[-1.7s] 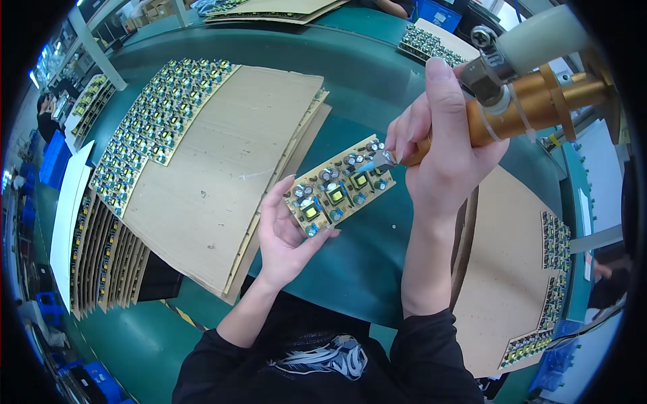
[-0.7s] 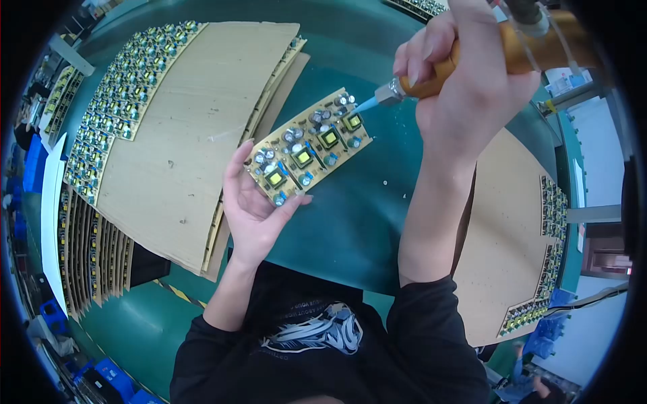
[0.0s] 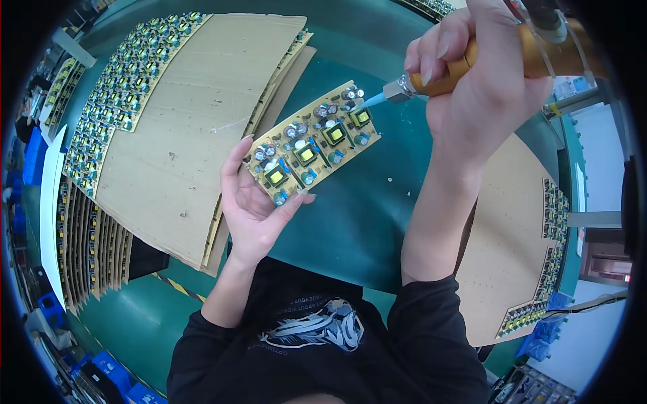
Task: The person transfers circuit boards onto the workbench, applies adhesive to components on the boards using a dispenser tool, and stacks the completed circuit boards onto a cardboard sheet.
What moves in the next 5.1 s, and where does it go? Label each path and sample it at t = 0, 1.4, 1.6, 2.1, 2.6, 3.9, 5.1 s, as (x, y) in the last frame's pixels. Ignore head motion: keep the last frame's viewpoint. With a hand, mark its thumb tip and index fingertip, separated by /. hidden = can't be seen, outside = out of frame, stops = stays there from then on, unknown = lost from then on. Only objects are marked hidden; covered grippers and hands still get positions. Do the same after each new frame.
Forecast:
orange adhesive dispenser with blue nozzle: (516, 55) (534, 66) (534, 65) (533, 62) (530, 57) (527, 58) (530, 63)
circuit board strip with yellow transformers: (312, 142) (346, 90) (346, 88) (339, 101) (327, 104) (326, 110) (338, 123)
left hand: (299, 196)/(247, 134) (347, 137)/(302, 67) (348, 134)/(302, 65) (344, 143)/(301, 79) (333, 145)/(286, 84) (326, 156)/(279, 93) (326, 157)/(289, 101)

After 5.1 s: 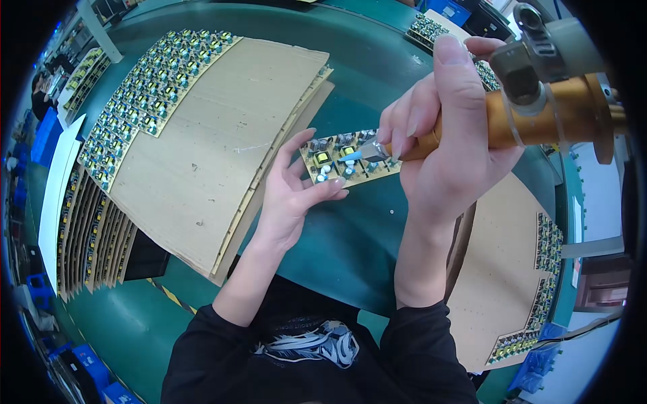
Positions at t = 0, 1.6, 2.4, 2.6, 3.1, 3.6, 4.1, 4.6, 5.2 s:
orange adhesive dispenser with blue nozzle: (502, 119) (507, 109) (510, 106) (509, 106) (508, 105) (508, 109) (507, 105) (511, 106) (500, 100)
circuit board strip with yellow transformers: (352, 158) (330, 153) (316, 152) (316, 154) (316, 160) (331, 204) (338, 234) (128, 178) (203, 60)
left hand: (340, 186)/(311, 133) (321, 194)/(283, 133) (305, 199)/(263, 137) unknown
right hand: (456, 47)/(461, 31) (474, 52)/(470, 43) (477, 50)/(471, 44) (476, 50)/(468, 46) (481, 53)/(473, 45) (474, 45)/(482, 27) (479, 45)/(486, 28) (483, 52)/(485, 34) (456, 54)/(461, 45)

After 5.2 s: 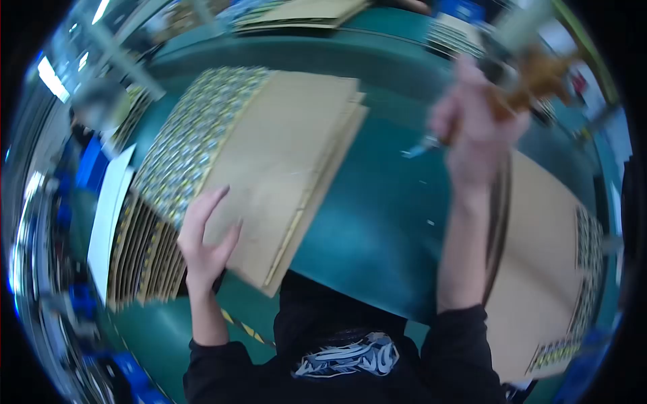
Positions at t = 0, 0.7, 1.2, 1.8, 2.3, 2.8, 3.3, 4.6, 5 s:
orange adhesive dispenser with blue nozzle: (500, 101) (460, 45) (452, 56) (474, 91) (486, 134) (487, 125) (495, 136) (531, 200) (535, 209)
circuit board strip with yellow transformers: (581, 238) (581, 238) (581, 238) (581, 238) (580, 240) (589, 297) (583, 303) (561, 338) (557, 334)
circuit board strip with yellow transformers: (580, 306) (580, 306) (580, 306) (580, 306) (580, 306) (580, 306) (574, 307) (553, 339) (548, 336)
circuit board strip with yellow transformers: (552, 354) (552, 354) (552, 354) (552, 354) (552, 354) (552, 354) (552, 354) (534, 361) (532, 360)
left hand: (237, 221)/(216, 186) (520, 210)/(579, 206) (417, 114)/(418, 89) (458, 150)/(468, 127) (471, 188)/(485, 169) (482, 183)/(492, 166) (484, 197)/(494, 174) (490, 229)/(499, 195) (488, 237)/(499, 204)
right hand: (452, 68)/(458, 57) (445, 61)/(488, 48) (466, 91)/(509, 58) (557, 124)/(572, 125) (566, 239)/(580, 244) (579, 307)/(597, 299) (567, 306)/(589, 301) (539, 348)/(572, 336) (533, 351)/(571, 333)

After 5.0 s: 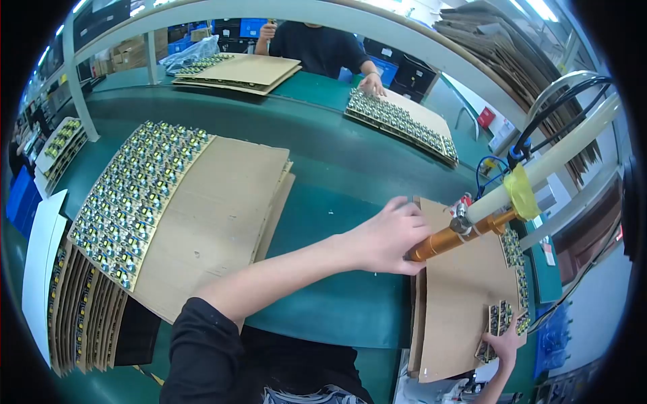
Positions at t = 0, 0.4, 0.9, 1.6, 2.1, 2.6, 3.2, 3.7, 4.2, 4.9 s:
orange adhesive dispenser with blue nozzle: (452, 236) (455, 240) (459, 249) (455, 289) (462, 290) (458, 284) (465, 269) (412, 168) (431, 159) (429, 163)
circuit board strip with yellow transformers: (502, 319) (499, 327) (492, 265) (334, 218) (339, 258) (327, 272) (329, 277) (309, 285) (323, 308) (334, 289)
circuit board strip with yellow transformers: (494, 323) (490, 330) (486, 271) (332, 227) (342, 235) stops
circuit board strip with yellow transformers: (488, 345) (487, 348) (485, 291) (330, 238) (345, 208) stops
left hand: (419, 265)/(423, 240) (418, 269)/(422, 246) (418, 287)/(419, 265) (409, 318)/(410, 294) (419, 318)/(424, 293) (417, 318)/(419, 291) (318, 290)/(304, 259) (308, 305)/(290, 275) (335, 325)/(325, 293) (336, 314)/(325, 289)
right hand: (486, 339)/(516, 314) (482, 346)/(511, 314) (482, 286)/(502, 246) (340, 249)/(333, 200) (343, 288)/(338, 240) (336, 287)/(328, 247) (436, 271)/(443, 228) (375, 146)/(395, 130) (406, 141)/(412, 127) (405, 141)/(407, 131)

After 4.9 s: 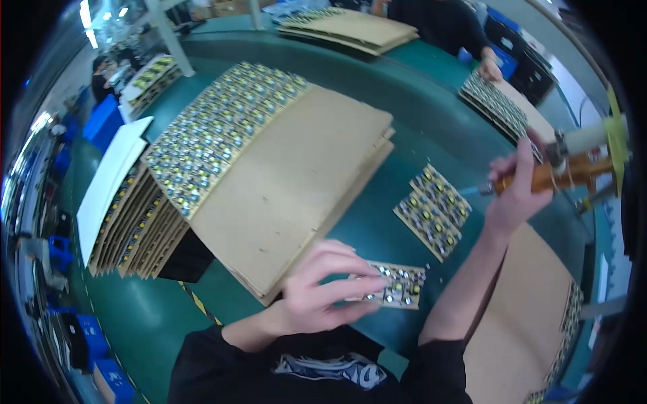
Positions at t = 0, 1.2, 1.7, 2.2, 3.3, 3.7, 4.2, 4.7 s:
orange adhesive dispenser with blue nozzle: (541, 178) (540, 176) (539, 177) (534, 182) (509, 215) (512, 213) (506, 218) (507, 218)
circuit board strip with yellow transformers: (386, 285) (386, 285) (386, 285) (381, 271) (406, 230) (409, 232) (411, 226) (398, 208)
left hand: (374, 317)/(375, 286) outside/(419, 398) (402, 379)/(422, 370) (364, 288)/(373, 252) (397, 259)/(385, 200) (398, 262)/(390, 200) (404, 254)/(394, 189) (402, 240)/(377, 177)
right hand: (522, 140)/(525, 129) (524, 142)/(523, 133) (521, 142)/(521, 131) (520, 135)/(529, 120) (478, 167)/(492, 131) (483, 171)/(494, 135) (478, 173)/(488, 137) (477, 171)/(492, 137)

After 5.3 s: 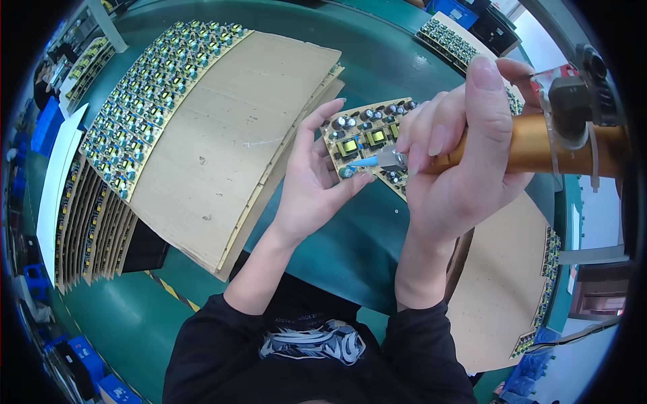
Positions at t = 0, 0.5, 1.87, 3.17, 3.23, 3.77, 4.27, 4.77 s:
orange adhesive dispenser with blue nozzle: (528, 143) (525, 141) (529, 132) hidden hidden (530, 123) stops
circuit board strip with yellow transformers: (370, 137) hidden (357, 147) (347, 149) (346, 149) (336, 150) (334, 148) (333, 156)
right hand: (486, 68)/(492, 42) (489, 72)/(497, 47) (499, 73)/(505, 57) unknown

